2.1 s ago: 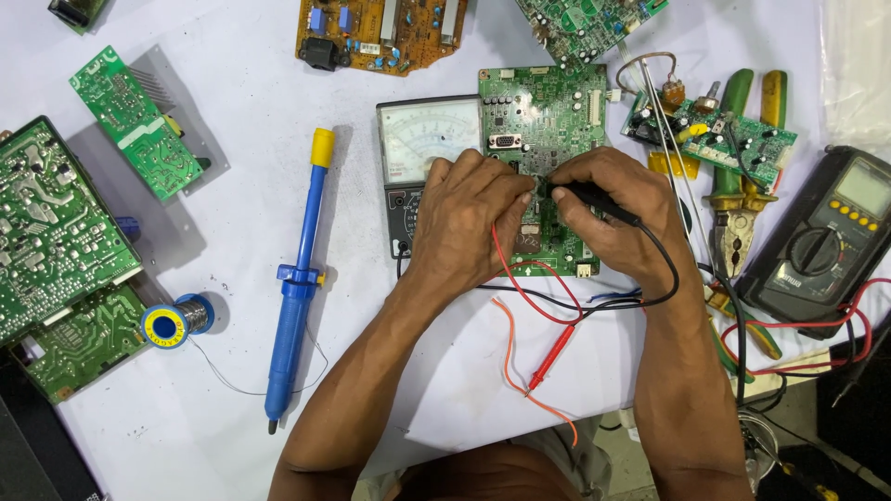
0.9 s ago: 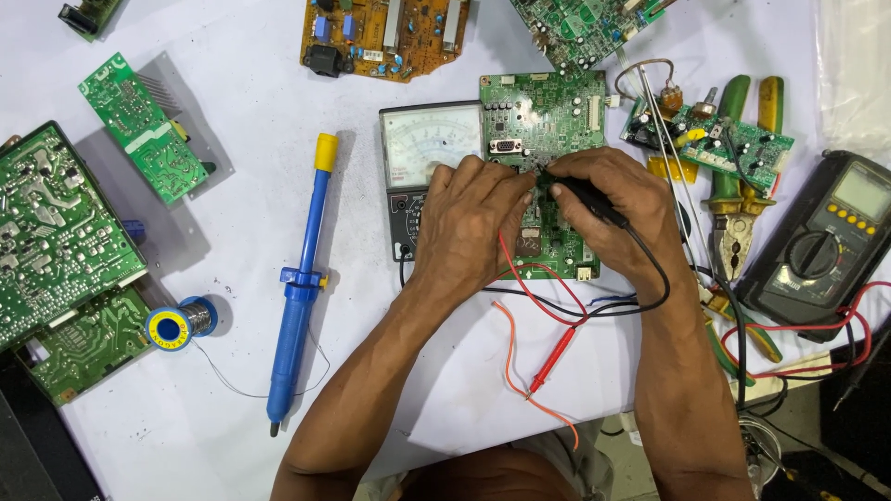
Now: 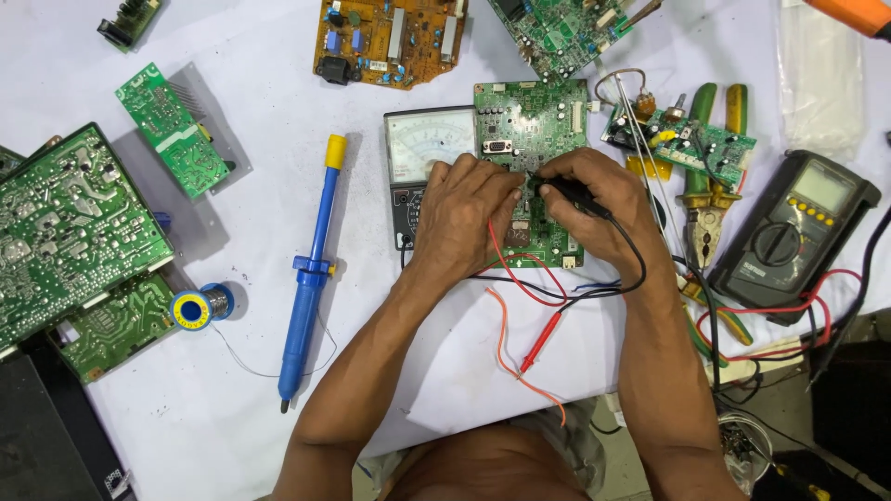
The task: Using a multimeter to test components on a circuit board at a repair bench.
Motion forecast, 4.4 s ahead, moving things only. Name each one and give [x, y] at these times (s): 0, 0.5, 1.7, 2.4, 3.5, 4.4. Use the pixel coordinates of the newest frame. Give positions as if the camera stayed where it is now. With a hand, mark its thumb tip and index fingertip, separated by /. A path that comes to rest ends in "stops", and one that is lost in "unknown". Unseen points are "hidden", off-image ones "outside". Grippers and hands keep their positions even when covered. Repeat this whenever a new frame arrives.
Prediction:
black multimeter probe with lead: [576, 195] [562, 197] [556, 239] [549, 238] [562, 232] [559, 231]
red multimeter probe with lead: [491, 225] [487, 254] [499, 236] [508, 234] [505, 227] [504, 227]
left hand: [517, 190]/[524, 182] [512, 223]/[516, 210] stops
right hand: [545, 187]/[544, 177] [537, 192]/[539, 177] [530, 217]/[530, 211] [523, 216]/[526, 207] [531, 210]/[535, 209] [531, 209]/[535, 208]

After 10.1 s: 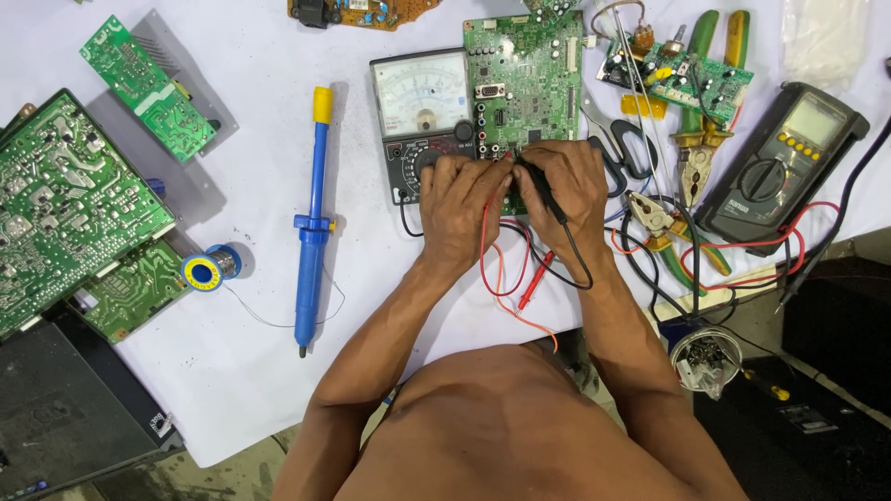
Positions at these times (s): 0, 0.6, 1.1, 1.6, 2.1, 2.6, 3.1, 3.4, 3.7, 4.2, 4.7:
right hand: [518, 164]/[522, 159] [520, 166]/[523, 163] [534, 173]/[538, 170] [528, 169]/[534, 161] [529, 168]/[533, 161] [531, 166]/[534, 158] [529, 168]/[532, 163] [521, 171]/[525, 163] [516, 172]/[523, 169] [517, 171]/[523, 170] [517, 166]/[523, 161]

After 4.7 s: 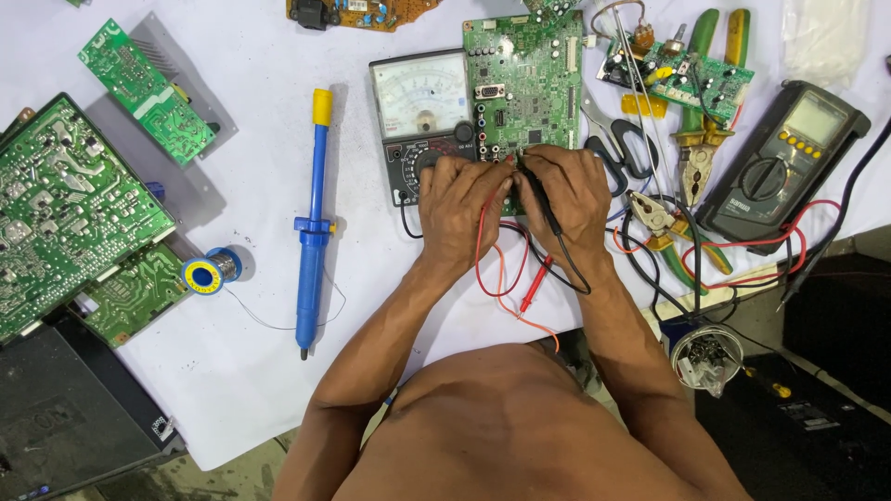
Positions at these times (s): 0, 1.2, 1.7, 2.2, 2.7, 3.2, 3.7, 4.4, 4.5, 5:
black multimeter probe with lead: [539, 195] [541, 193] [535, 192] [546, 181] [534, 182] [555, 183] [558, 185] [557, 183] [556, 182] [558, 166]
red multimeter probe with lead: [493, 192] [493, 190] [501, 189] [505, 187] [495, 173] [500, 168] [500, 170] [499, 171] [500, 170] [494, 140]
left hand: [508, 179]/[516, 165] [508, 179]/[517, 166] [506, 184]/[512, 170] [510, 182]/[515, 166] [507, 171]/[506, 153] [519, 158]/[522, 148] [516, 157]/[521, 152] [516, 157]/[522, 149] [516, 157]/[522, 152] [513, 132]/[516, 117]
right hand: [517, 167]/[523, 162] [519, 168]/[523, 163] [513, 175]/[514, 162] [523, 165]/[517, 152] [513, 168]/[517, 155] [536, 160]/[537, 152] [536, 160]/[539, 153] [536, 158]/[537, 149] [535, 159]/[536, 151] [535, 150]/[537, 136]

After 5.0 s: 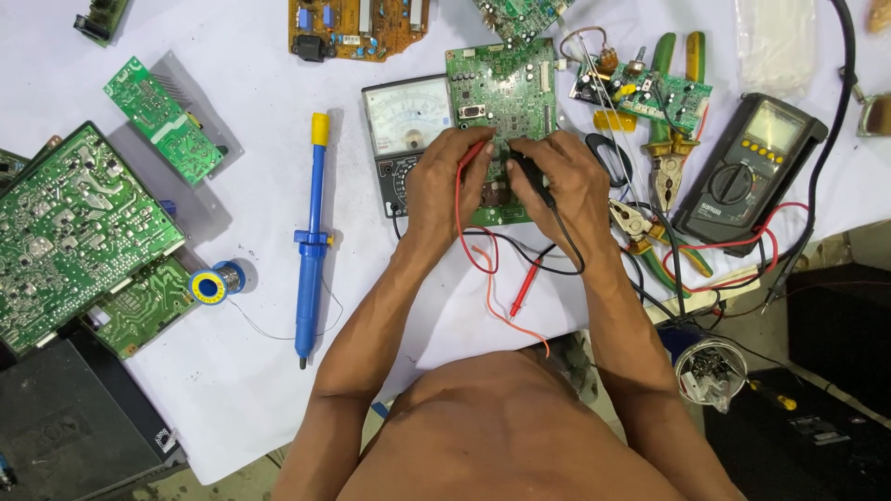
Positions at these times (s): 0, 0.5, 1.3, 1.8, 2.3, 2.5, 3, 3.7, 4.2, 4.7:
black multimeter probe with lead: [533, 174] [535, 160] stops
right hand: [512, 160]/[513, 147] [512, 144]/[512, 134] [509, 145]/[508, 134] [510, 144]/[510, 136] [510, 143]/[509, 135] [510, 143]/[510, 135] [512, 141]/[511, 130] [515, 136]/[513, 118] [509, 138]/[508, 126] [515, 140]/[512, 130]

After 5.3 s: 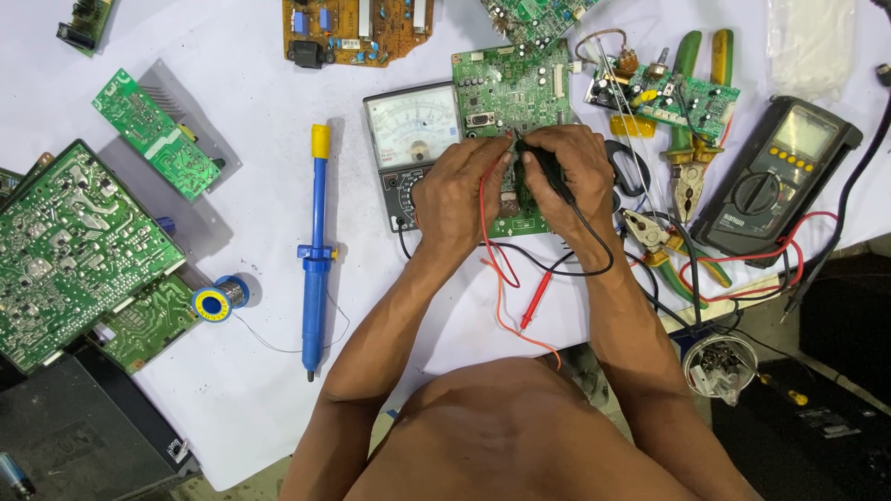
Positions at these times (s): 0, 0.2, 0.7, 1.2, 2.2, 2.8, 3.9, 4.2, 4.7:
black multimeter probe with lead: [548, 167] [551, 167] [553, 167] [553, 166] [560, 165] [563, 171] stops
left hand: [505, 152]/[511, 144] [506, 152]/[512, 144] [511, 153]/[517, 145] [514, 153]/[520, 143] [515, 154]/[524, 143] [515, 157]/[525, 150] [515, 161]/[524, 156] [513, 161]/[524, 156] [518, 162]/[530, 152]
right hand: [527, 152]/[526, 139] [529, 153]/[528, 143] [534, 151]/[531, 143] [535, 150]/[533, 140] [541, 146]/[540, 138] [541, 155]/[539, 147] stops

